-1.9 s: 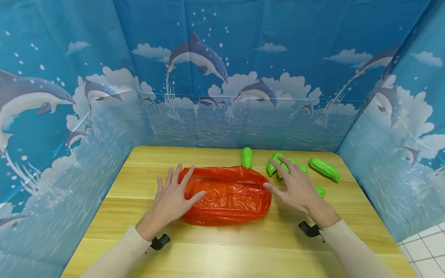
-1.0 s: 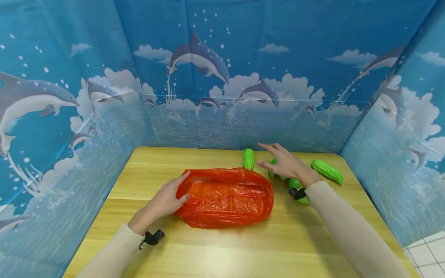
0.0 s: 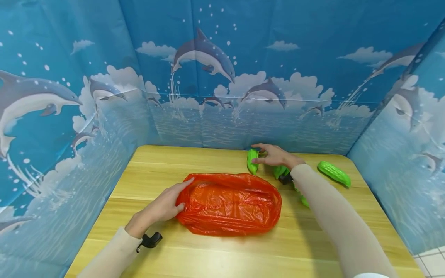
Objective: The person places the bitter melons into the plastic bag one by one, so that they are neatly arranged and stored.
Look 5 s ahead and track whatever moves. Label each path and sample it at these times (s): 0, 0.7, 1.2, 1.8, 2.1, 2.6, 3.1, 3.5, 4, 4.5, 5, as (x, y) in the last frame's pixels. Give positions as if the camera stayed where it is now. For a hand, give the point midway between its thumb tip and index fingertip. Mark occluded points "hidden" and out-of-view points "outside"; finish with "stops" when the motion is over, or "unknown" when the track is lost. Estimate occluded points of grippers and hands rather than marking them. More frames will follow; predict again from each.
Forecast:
green bitter melon: (252, 161) (253, 161) (254, 160) (253, 150) (246, 153) (228, 173) (218, 185) (216, 191) (213, 196) (210, 199) (206, 202)
left hand: (196, 191) (197, 191) (198, 191) (199, 192) (201, 192) (200, 192) (201, 191) (202, 191) (203, 193) (205, 196) (204, 197)
right hand: (258, 153) (257, 155) (258, 154) (258, 145) (252, 148) (232, 166) (221, 179) (219, 185) (215, 190) (213, 192) (212, 191)

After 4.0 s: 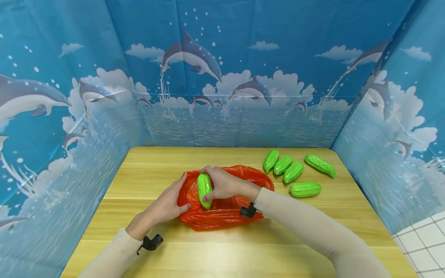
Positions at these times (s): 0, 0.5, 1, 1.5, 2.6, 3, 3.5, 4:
green bitter melon: (205, 191) (203, 194) stops
left hand: (195, 189) (197, 192) (197, 193) (196, 193) (203, 193) stops
right hand: (207, 185) (205, 188) (204, 187) (206, 185) (227, 167) (245, 156) (264, 152) (271, 153)

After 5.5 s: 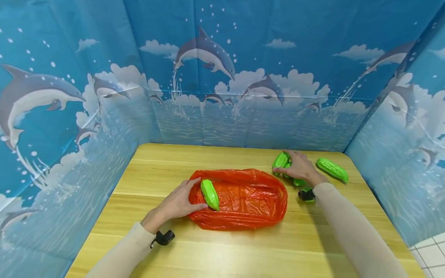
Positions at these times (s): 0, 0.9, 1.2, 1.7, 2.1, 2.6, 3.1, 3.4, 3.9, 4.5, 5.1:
green bitter melon: (280, 163) (280, 163) (281, 162) (282, 160) (282, 160) (283, 159) (280, 159) (274, 161) (268, 165) (258, 176) (246, 186)
right hand: (285, 159) (285, 159) (286, 158) (287, 156) (286, 156) (287, 156) (284, 156) (278, 158) (272, 161) (261, 166) (248, 177)

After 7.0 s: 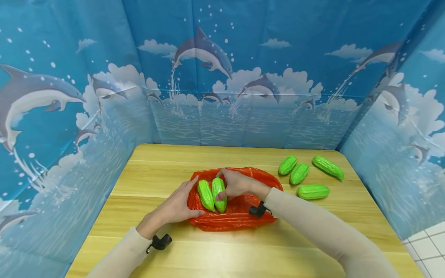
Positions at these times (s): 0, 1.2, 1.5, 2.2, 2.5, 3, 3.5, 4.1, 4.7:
right hand: (223, 188) (227, 187) (228, 187) (233, 180) (237, 174) (247, 164) (261, 158) (277, 154) (290, 157)

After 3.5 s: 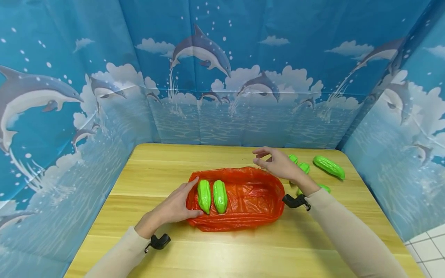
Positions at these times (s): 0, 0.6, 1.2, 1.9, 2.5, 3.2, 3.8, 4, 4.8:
right hand: (260, 157) (277, 153) (290, 157) stops

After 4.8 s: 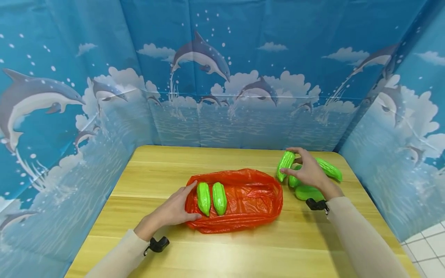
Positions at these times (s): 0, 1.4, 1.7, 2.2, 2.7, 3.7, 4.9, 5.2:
green bitter melon: (285, 165) (283, 161) (280, 161) (276, 163) (269, 165) (262, 173) (248, 181) (245, 184)
right hand: (289, 159) (287, 155) (284, 155) (279, 156) (271, 158) (263, 165) (248, 174) (245, 177)

